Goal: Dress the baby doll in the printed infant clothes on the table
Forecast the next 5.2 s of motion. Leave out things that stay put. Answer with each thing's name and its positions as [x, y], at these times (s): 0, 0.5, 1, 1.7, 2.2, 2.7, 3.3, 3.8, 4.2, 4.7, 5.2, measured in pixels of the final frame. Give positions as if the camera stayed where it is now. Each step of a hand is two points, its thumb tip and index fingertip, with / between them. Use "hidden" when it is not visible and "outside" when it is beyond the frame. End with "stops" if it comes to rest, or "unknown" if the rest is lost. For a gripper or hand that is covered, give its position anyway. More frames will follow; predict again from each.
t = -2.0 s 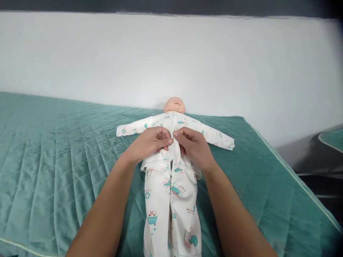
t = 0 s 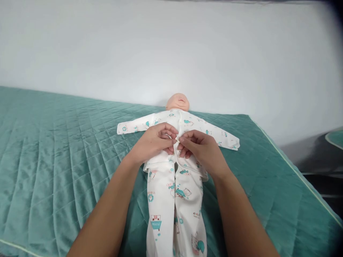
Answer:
white baby shirt with teal print: [177, 137] [175, 140] [175, 140] [175, 140] [175, 140] [175, 140] [175, 140] [175, 140] [175, 140] [174, 139] [173, 143]
white baby pants with teal print: [175, 207] [175, 207] [175, 207] [175, 207] [175, 207] [174, 205] [177, 212] [171, 220] [174, 227] stops
left hand: [176, 142]/[179, 134] [150, 123]/[151, 122] [123, 135]/[119, 123] [114, 134]/[117, 127] [131, 196]/[139, 184] outside outside outside [130, 255]/[132, 255] [146, 165]/[151, 163] [144, 169]/[146, 168]
right hand: [178, 137]/[181, 142] [217, 126]/[217, 126] [219, 147]/[230, 137] [226, 152]/[232, 142] [209, 247]/[206, 217] outside/[197, 254] outside outside outside/[203, 251] [182, 170]/[173, 158] [180, 166]/[176, 166]

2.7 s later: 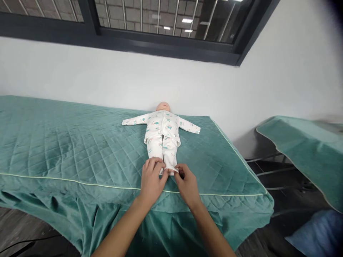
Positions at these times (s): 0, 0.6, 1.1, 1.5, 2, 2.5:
left hand: [166, 168]/[166, 168] [151, 176]/[154, 167] [150, 168]/[152, 167] [143, 167]/[144, 170] [147, 139]/[149, 137] [145, 141]/[147, 139]
right hand: [174, 169]/[174, 169] [181, 180]/[180, 176] [161, 169]/[159, 168] [176, 161]/[175, 159] [166, 136]/[161, 131] [165, 134]/[163, 135]

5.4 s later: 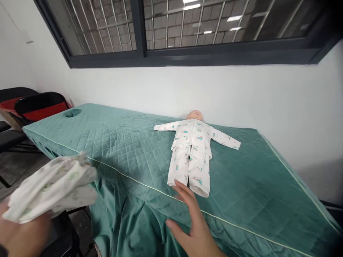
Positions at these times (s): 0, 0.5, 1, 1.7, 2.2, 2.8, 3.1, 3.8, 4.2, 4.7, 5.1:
white baby shirt with teal print: [192, 135] [192, 135] [192, 135] [192, 135] [197, 120] stops

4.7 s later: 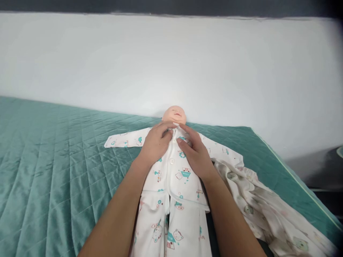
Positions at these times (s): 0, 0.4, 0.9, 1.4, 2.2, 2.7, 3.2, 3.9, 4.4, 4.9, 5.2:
left hand: [170, 131]/[178, 127] [166, 136]/[173, 137] [174, 142]/[178, 138] [176, 143]/[179, 140] [177, 145]/[183, 147] [168, 148]/[172, 153] [171, 164]/[172, 166] [169, 162]/[170, 166] [168, 161]/[171, 160] [174, 165]/[172, 162] [166, 154]/[161, 157]
right hand: [179, 139]/[180, 125] [178, 143]/[178, 140] [181, 154]/[179, 144] [181, 154]/[176, 144] [188, 153]/[187, 146] [188, 154]/[186, 150] [178, 161]/[176, 162] [174, 162]/[175, 167] [176, 161]/[174, 164] [172, 166]/[172, 166] [188, 156]/[191, 157]

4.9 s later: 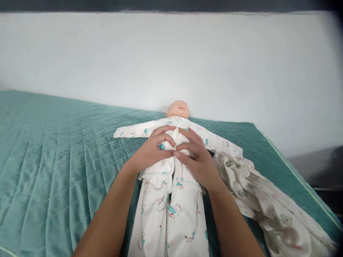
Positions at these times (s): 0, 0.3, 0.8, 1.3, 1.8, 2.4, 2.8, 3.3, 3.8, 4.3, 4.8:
baby doll: [178, 110] [178, 110] [178, 110] [178, 110] [178, 110] [178, 110] [177, 112] [179, 112] [189, 111] [180, 114] [180, 116]
white baby shirt with teal print: [175, 148] [175, 148] [173, 141] [204, 147] [205, 155] [210, 150] [147, 143] [147, 145] [152, 147] [148, 150] [148, 152]
left hand: [177, 152]/[175, 149] [170, 142]/[165, 144] [154, 130]/[151, 135] [133, 134]/[137, 127] [153, 126]/[155, 119] [143, 125]/[145, 121] [143, 125]/[144, 121] [141, 123]/[143, 117] [137, 128]/[143, 121] [140, 129]/[145, 119] [150, 130]/[152, 120]
right hand: [175, 152]/[175, 152] [190, 144]/[193, 145] [196, 139]/[198, 145] [216, 148]/[219, 149] [199, 130]/[195, 123] [208, 130]/[204, 124] [154, 128]/[152, 121] [153, 130]/[152, 124] [165, 118]/[162, 116] [154, 127]/[154, 122] [199, 126]/[197, 121]

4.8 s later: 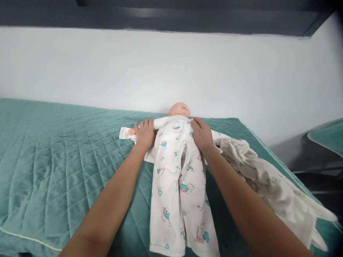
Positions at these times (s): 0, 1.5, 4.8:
baby doll: [178, 114] [171, 115] [171, 119]
white baby shirt with teal print: [153, 147] [201, 145] [142, 139]
white baby pants with teal print: [180, 183] [180, 183] [176, 175]
left hand: [153, 128]/[154, 119] [195, 129]/[195, 126] [175, 130]/[172, 134]
right hand: [195, 121]/[193, 117] [210, 127]/[210, 127] [176, 137]/[182, 133]

